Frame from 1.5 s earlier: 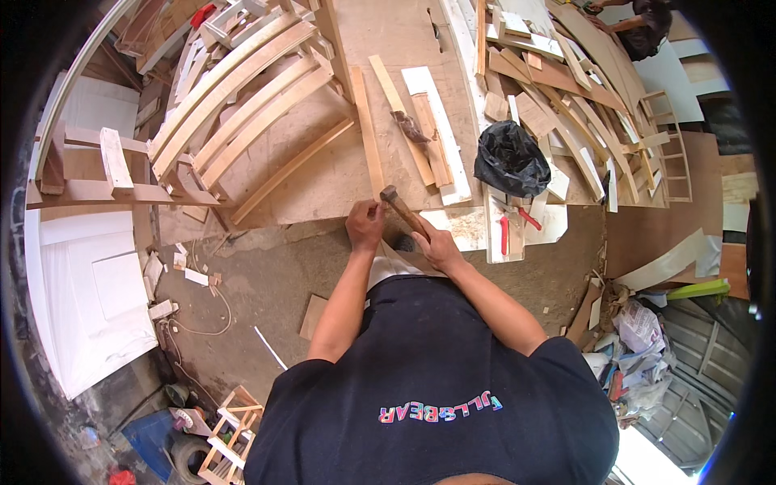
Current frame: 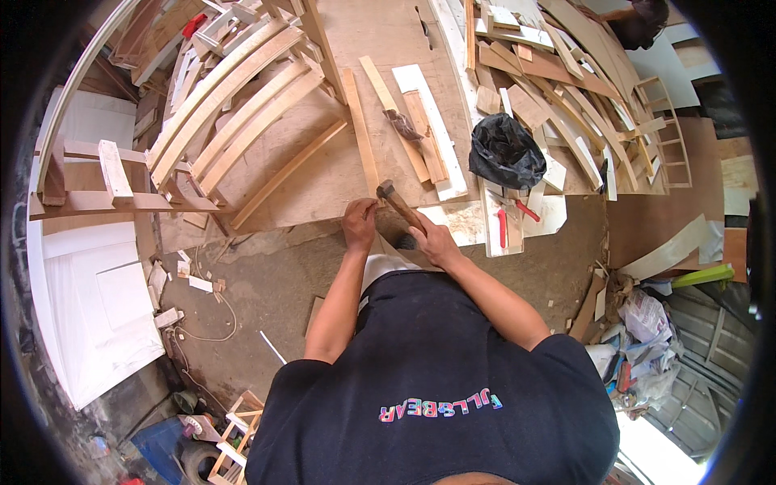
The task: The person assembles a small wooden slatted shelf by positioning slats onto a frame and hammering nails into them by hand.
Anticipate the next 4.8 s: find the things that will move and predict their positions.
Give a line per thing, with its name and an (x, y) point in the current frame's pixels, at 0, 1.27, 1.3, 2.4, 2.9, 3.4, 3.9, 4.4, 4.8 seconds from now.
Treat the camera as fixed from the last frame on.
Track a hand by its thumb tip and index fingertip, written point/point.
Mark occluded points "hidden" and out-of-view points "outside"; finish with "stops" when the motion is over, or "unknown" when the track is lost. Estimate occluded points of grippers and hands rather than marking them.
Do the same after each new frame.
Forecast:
claw hammer with wooden handle: (404, 210) (403, 215) (403, 216) (401, 212) (402, 212) (403, 210) (418, 202) (420, 190) (410, 179)
curved wooden slat: (361, 131) (363, 132) (362, 133) (363, 130) (363, 127) (363, 128) (366, 135) (351, 144) (340, 144)
left hand: (375, 206)/(375, 201) (376, 207)/(375, 199) (376, 207)/(375, 199) (377, 207)/(374, 198) (379, 209)/(373, 201) (378, 208)/(373, 197) (385, 207)/(372, 190) (339, 220)/(328, 202) (313, 203)/(302, 182)
right hand: (412, 229)/(412, 211) (415, 239)/(413, 210) (415, 239)/(413, 211) (414, 235)/(411, 205) (414, 236)/(411, 206) (415, 234)/(412, 206) (427, 229)/(429, 200) (426, 216)/(430, 191) (413, 202)/(420, 182)

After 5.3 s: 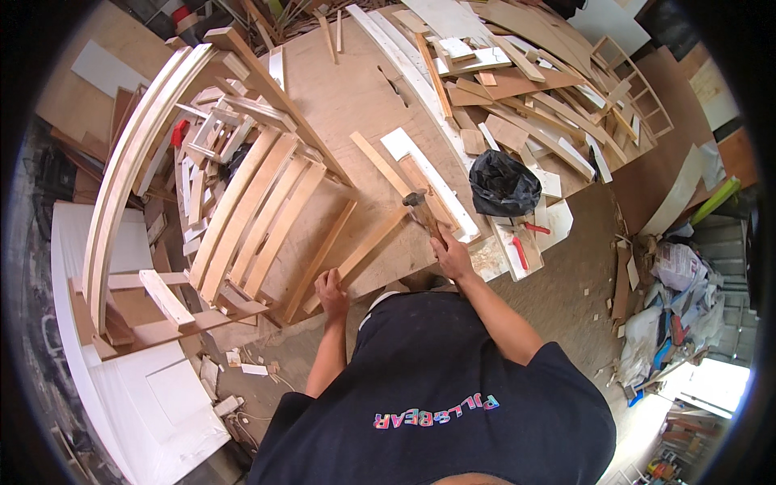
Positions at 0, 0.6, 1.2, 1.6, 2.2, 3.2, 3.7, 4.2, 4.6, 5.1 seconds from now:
claw hammer with wooden handle: (427, 219) (486, 226) (533, 210) (526, 207) (525, 210) (435, 229) (439, 228) (450, 238) (451, 238) (437, 238)
small crumpled brown plastic bag: (430, 213) (455, 238) (442, 234) stops
left hand: (336, 285)/(334, 268) (445, 227)/(451, 220) (492, 202)/(495, 194) (492, 200)/(493, 192) (475, 184)/(473, 183) (402, 257)/(399, 246) (410, 250)/(409, 240) (405, 220)/(405, 215) stops
right hand: (432, 241)/(436, 224) (485, 248)/(493, 233) (534, 222)/(535, 213) (531, 223)/(529, 209) (524, 226)/(526, 214) (415, 250)/(427, 237) (420, 249)/(431, 243) (434, 253)/(445, 238) (436, 256)/(446, 240) (435, 259)/(446, 242)

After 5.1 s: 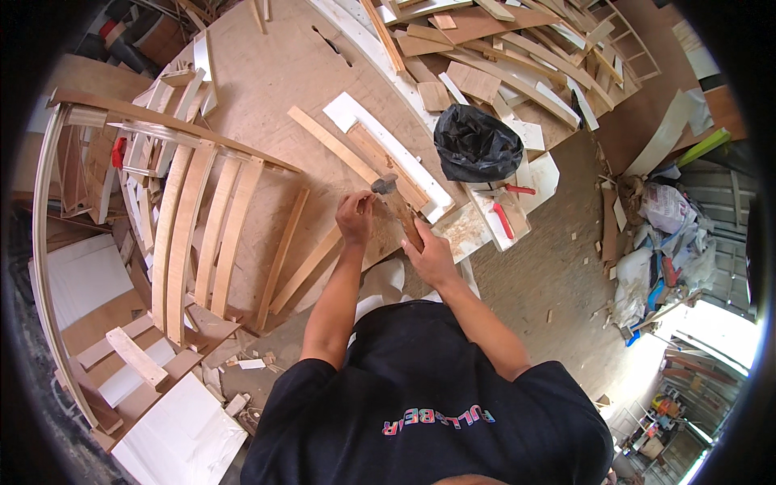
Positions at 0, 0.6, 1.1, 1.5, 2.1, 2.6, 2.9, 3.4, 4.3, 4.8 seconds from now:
claw hammer with wooden handle: (404, 216) (392, 217) (390, 214) (390, 214) (378, 223) (370, 227) (389, 219) stops
left hand: (372, 197)/(369, 193) (370, 198)/(363, 189) (367, 199)/(357, 180) (361, 199)/(348, 174) (352, 216)/(350, 203) (350, 213)/(348, 204) (363, 205)/(354, 207) stops
right hand: (405, 242)/(415, 219) (400, 240)/(402, 208) (398, 238)/(400, 207) (398, 235)/(399, 205) (390, 245)/(384, 219) (386, 250)/(379, 222) (398, 242)/(398, 214) (399, 245)/(394, 219) (400, 238)/(400, 211) (398, 238)/(399, 211)

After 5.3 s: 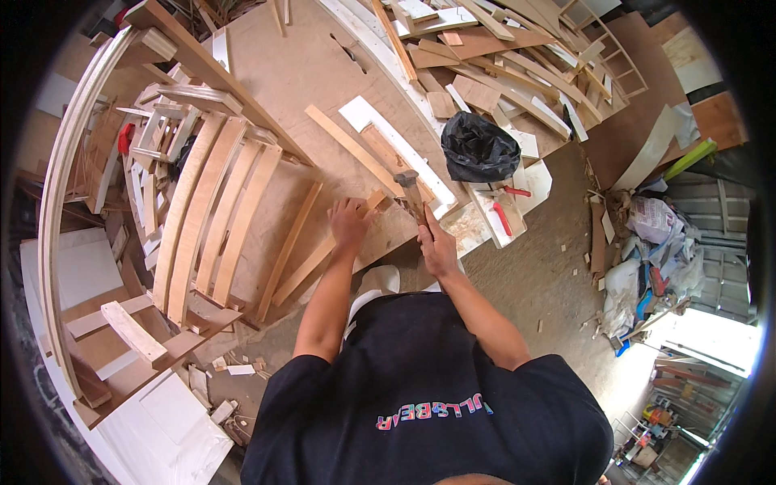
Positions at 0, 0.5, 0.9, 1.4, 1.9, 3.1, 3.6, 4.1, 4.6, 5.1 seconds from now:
claw hammer with wooden handle: (416, 204) (421, 199) (447, 189) (471, 138) (474, 139) (431, 208) (455, 217) (458, 225) (439, 231) (435, 228)
left hand: (372, 210)/(362, 203) (356, 202)/(344, 192) (399, 187)/(375, 181) (390, 196)/(369, 191) (395, 209)/(381, 197) (399, 223)/(398, 220) (397, 217)/(398, 209) (400, 216)/(401, 210) (399, 218)/(393, 201) (400, 219)/(393, 204)
right hand: (421, 227)/(427, 203) (427, 221)/(432, 198) (445, 208)/(454, 195) (473, 161)/(481, 149) (473, 157)/(479, 149) (414, 222)/(419, 214) (445, 234)/(446, 229) (449, 242)/(449, 238) (444, 251)/(445, 234) (445, 249)/(442, 222)

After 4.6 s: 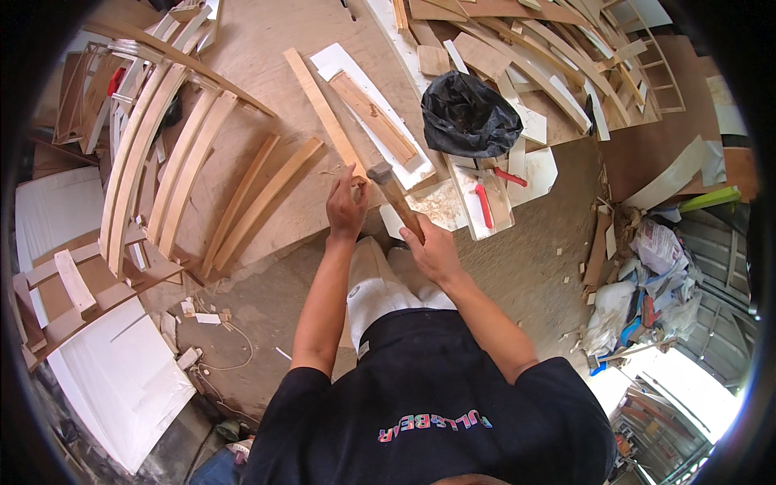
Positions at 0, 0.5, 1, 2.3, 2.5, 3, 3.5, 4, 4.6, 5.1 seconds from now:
claw hammer with wooden handle: (401, 206) (397, 202) (404, 200) (387, 200) (391, 200) (424, 181) (399, 136) (404, 137) (425, 176) (482, 171)
curved wooden slat: (327, 116) (327, 116) (327, 116) (324, 111) (324, 111) (332, 103) (317, 134) (341, 184) (307, 201) (293, 208)
left hand: (362, 185)/(355, 164) (364, 185)/(356, 168) (366, 184)/(363, 177) (365, 190)/(358, 177) (366, 191)/(359, 177) (377, 169)/(344, 138) (337, 205)/(314, 191) (297, 253)/(290, 241) (273, 233)/(264, 215) (448, 165)/(455, 155)
right hand: (403, 232)/(409, 211) (403, 229)/(407, 196) (411, 227)/(417, 196) (398, 230)/(401, 197) (403, 226)/(407, 195) (421, 206)/(434, 184) (409, 165)/(414, 135) (379, 153)/(399, 141) (409, 187)/(413, 182) (468, 187)/(476, 175)

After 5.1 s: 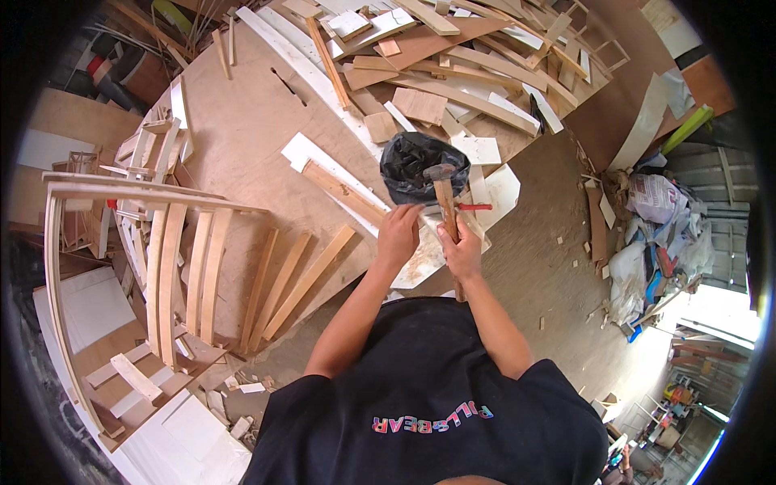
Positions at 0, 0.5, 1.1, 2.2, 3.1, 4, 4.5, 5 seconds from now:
claw hammer with wooden handle: (447, 212) (472, 174) (462, 171) (418, 262) (400, 257) (373, 246) stops
left hand: (417, 217)/(420, 207) (418, 189)/(418, 180) (403, 182)/(402, 177) (347, 230)/(341, 223) (348, 230)/(344, 222) (351, 232)/(339, 218) (347, 233)/(327, 214) (335, 237)/(316, 213)
right hand: (438, 230)/(444, 217) (470, 191)/(473, 176) (460, 186)/(459, 174) (409, 275)/(413, 263) (398, 278)/(406, 262) (381, 267)/(382, 246) stops

